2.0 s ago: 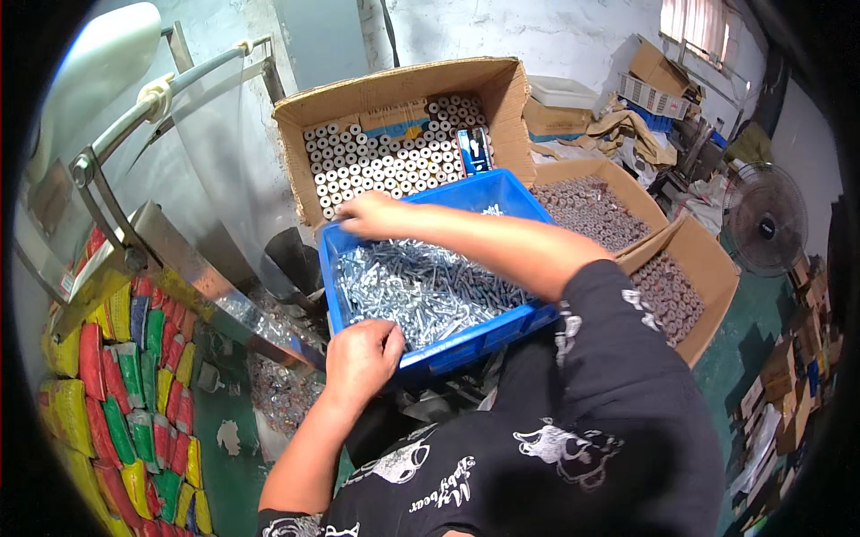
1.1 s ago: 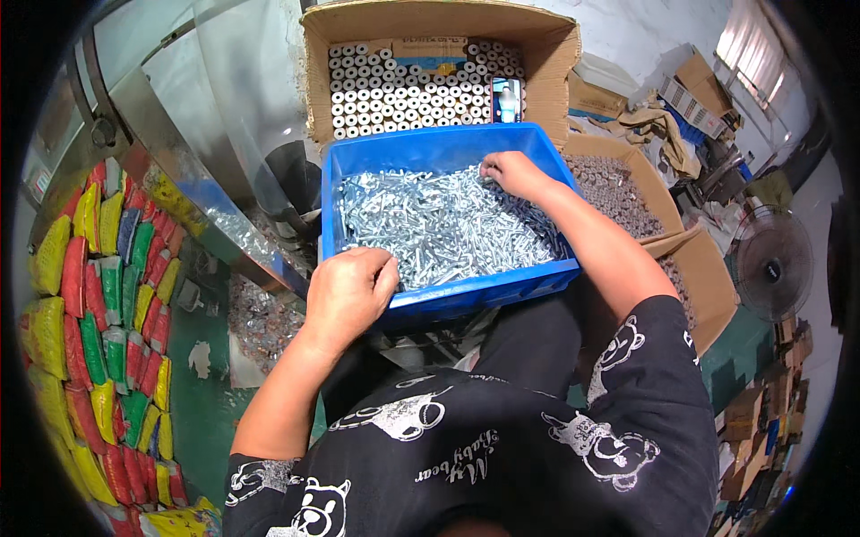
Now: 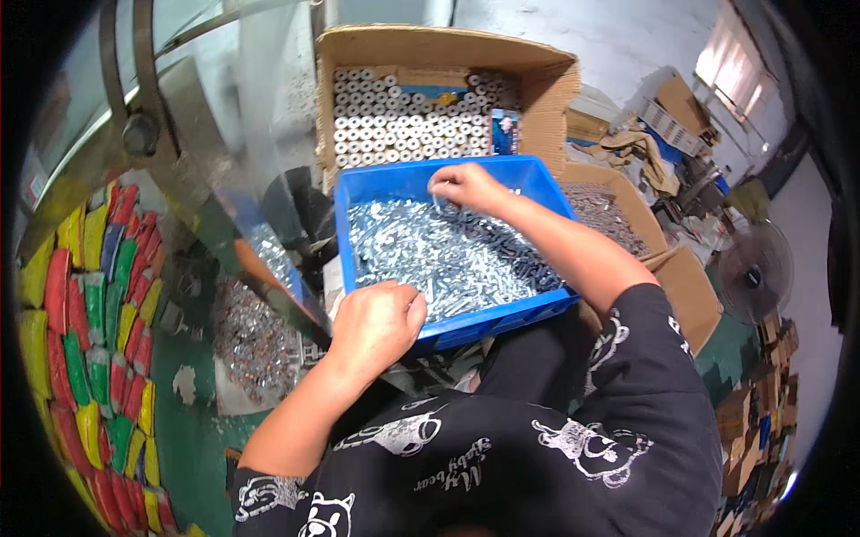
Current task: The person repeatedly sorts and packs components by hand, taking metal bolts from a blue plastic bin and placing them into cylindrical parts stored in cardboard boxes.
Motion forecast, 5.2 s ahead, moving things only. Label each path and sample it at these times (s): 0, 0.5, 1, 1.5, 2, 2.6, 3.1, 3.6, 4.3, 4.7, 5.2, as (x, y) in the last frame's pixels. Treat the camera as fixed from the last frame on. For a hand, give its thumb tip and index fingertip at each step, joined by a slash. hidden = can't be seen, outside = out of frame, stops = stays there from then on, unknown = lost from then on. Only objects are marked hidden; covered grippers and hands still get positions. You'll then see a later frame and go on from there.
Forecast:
small bunch of silver bolts: (437, 200) (335, 179) hidden hidden hidden hidden hidden hidden hidden hidden hidden
handful of metal cylindrical parts: hidden hidden hidden hidden (626, 221) (607, 182) (519, 137) (401, 97) hidden hidden hidden
left hand: (420, 298)/(406, 308) (423, 300)/(409, 309) (398, 296)/(393, 300) (391, 294)/(382, 298) (390, 304)/(383, 309) (411, 306)/(401, 318) (418, 307)/(409, 316) (418, 304)/(406, 314) (422, 301)/(405, 307) (487, 169)/(470, 171) (372, 86)/(352, 72)
right hand: (435, 190)/(433, 193) (341, 169)/(333, 168) (652, 246)/(646, 251) (619, 316)/(619, 311) (630, 225)/(626, 224) (603, 163)/(595, 168) (445, 120)/(442, 121) (388, 111)/(399, 99) (478, 211)/(468, 198) (501, 224)/(492, 212) (504, 227)/(495, 215)

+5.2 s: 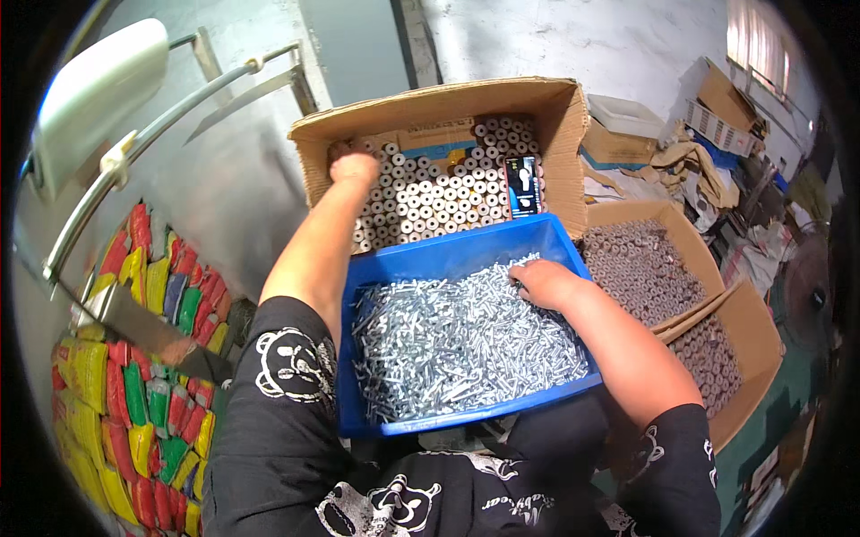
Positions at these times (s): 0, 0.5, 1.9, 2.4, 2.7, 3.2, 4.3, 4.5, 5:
left hand: (382, 155)/(362, 142) (386, 157)/(371, 133) (442, 167)/(438, 152) (491, 243)/(500, 238) (492, 240)/(508, 234) (498, 240)/(512, 235) (403, 138)/(397, 135) (401, 140)/(391, 136) (421, 143)/(408, 134)

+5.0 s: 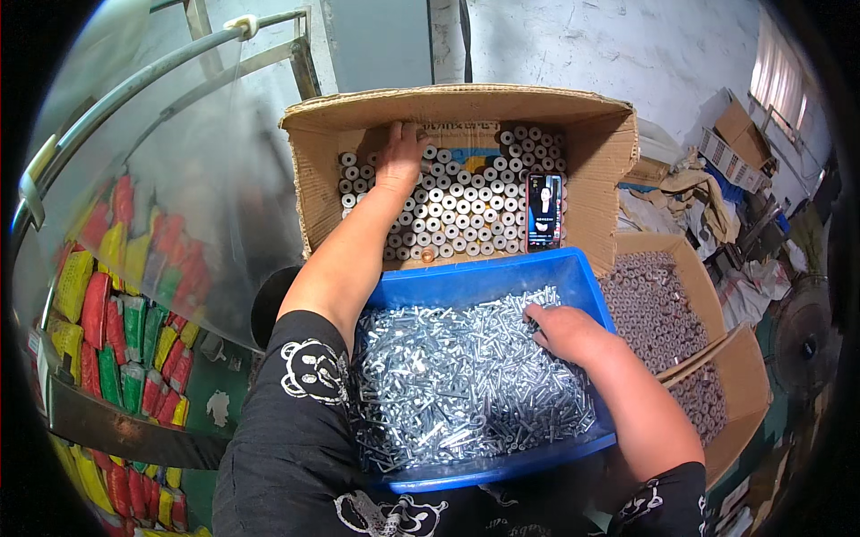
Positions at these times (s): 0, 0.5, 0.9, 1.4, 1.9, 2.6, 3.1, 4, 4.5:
copper-colored cylindrical part: (427, 255) (427, 255) (426, 252) (424, 249) hidden hidden (443, 239) hidden hidden
small bunch of silver bolts: hidden hidden hidden hidden hidden hidden hidden (535, 306) (554, 305)
left hand: (427, 142)/(413, 130) (465, 165)/(465, 149) (471, 165)/(469, 149) (423, 258)/(443, 256) (419, 259)/(433, 255) (434, 250)/(441, 244) (432, 236)/(444, 229) (396, 456)/(398, 443) (393, 450)/(395, 441)
right hand: (540, 337)/(533, 319) (539, 337)/(534, 317) (541, 335)/(533, 316) (538, 329)/(528, 313) (540, 322)/(527, 313) (538, 321)/(526, 312) (538, 310)/(528, 298) (541, 317)/(539, 310) (546, 292)/(545, 298)

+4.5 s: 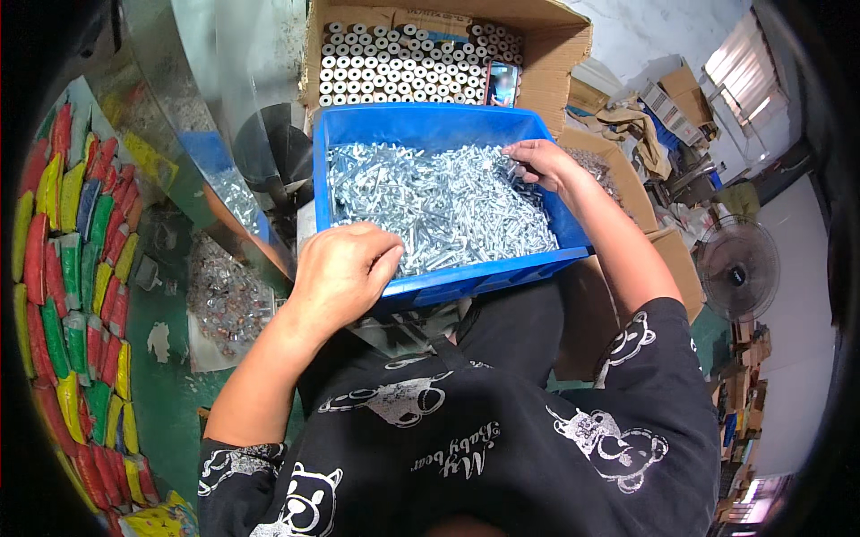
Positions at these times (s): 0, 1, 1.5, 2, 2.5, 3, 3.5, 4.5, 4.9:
small bunch of silver bolts: (512, 161) (474, 158) (299, 104) hidden hidden hidden hidden hidden hidden
left hand: (396, 254)/(394, 247) (393, 253)/(392, 247) (397, 253)/(391, 247) (414, 249)/(455, 233) (406, 236)/(434, 226) (402, 214)/(434, 199) (396, 176)/(407, 157) (325, 240)/(317, 233) (305, 256)/(316, 246)
right hand: (506, 149)/(504, 155) (476, 169)/(471, 163) (298, 97)/(290, 88) (631, 209)/(625, 205) (600, 305)/(598, 303) (598, 299)/(598, 292) (642, 254)/(631, 248) (551, 233)/(544, 223) (538, 230)/(532, 219)

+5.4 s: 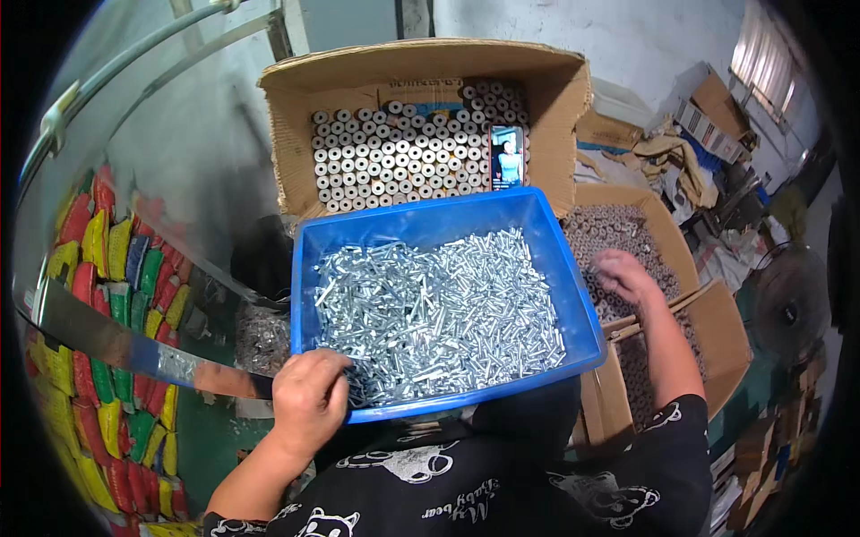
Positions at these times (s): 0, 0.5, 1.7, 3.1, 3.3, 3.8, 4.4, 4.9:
handful of metal cylindrical parts: (601, 273) hidden (259, 218) hidden hidden hidden hidden hidden
small bunch of silver bolts: hidden hidden hidden (492, 226) (492, 224) (501, 236) (511, 247) (436, 234)
left hand: (335, 375)/(345, 364) (347, 378)/(355, 369) (346, 363)/(353, 359) (343, 362)/(351, 357) (349, 361)/(356, 356) stops
right hand: (598, 260)/(592, 263) (418, 188)/(426, 183) (250, 221)/(269, 220) (500, 219)/(494, 225) (489, 200)/(488, 212) (453, 248)/(456, 242) (503, 240)/(505, 247) (470, 243)/(470, 242)

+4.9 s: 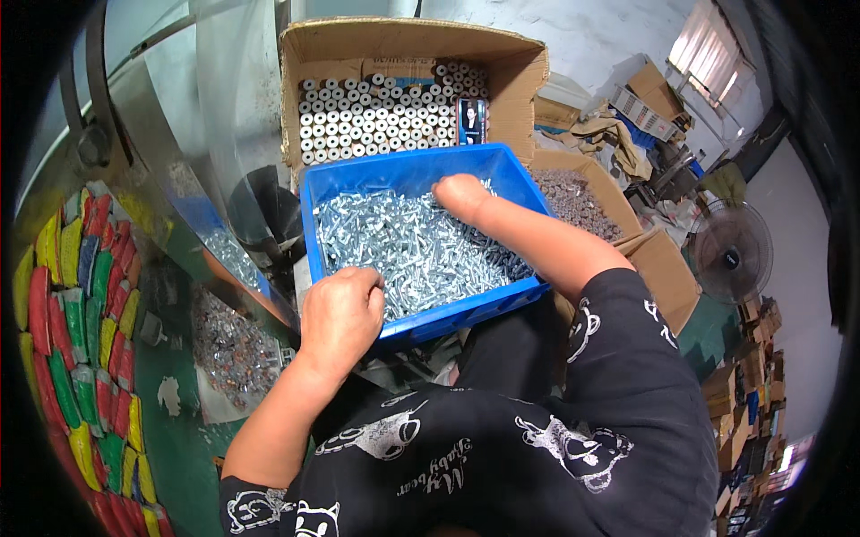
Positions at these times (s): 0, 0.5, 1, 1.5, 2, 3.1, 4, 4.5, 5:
small bunch of silver bolts: (422, 181) (344, 167) hidden hidden hidden hidden hidden hidden hidden
handful of metal cylindrical parts: hidden hidden hidden hidden hidden hidden hidden (373, 84) (291, 158)
left hand: (370, 290)/(375, 285) (370, 288)/(372, 287) (366, 292)/(369, 288) (336, 281)/(344, 277) (335, 292)/(345, 286) (354, 298)/(361, 292) (364, 296)/(371, 290) (361, 297)/(368, 294) (372, 285)/(373, 282)
right hand: (444, 197)/(443, 196) (340, 174)/(355, 182) (420, 172)/(410, 166) (621, 301)/(624, 305) (615, 319)/(613, 322) (601, 229)/(600, 231) (413, 109)/(411, 110) (370, 91)/(378, 81) (286, 165)/(282, 148)

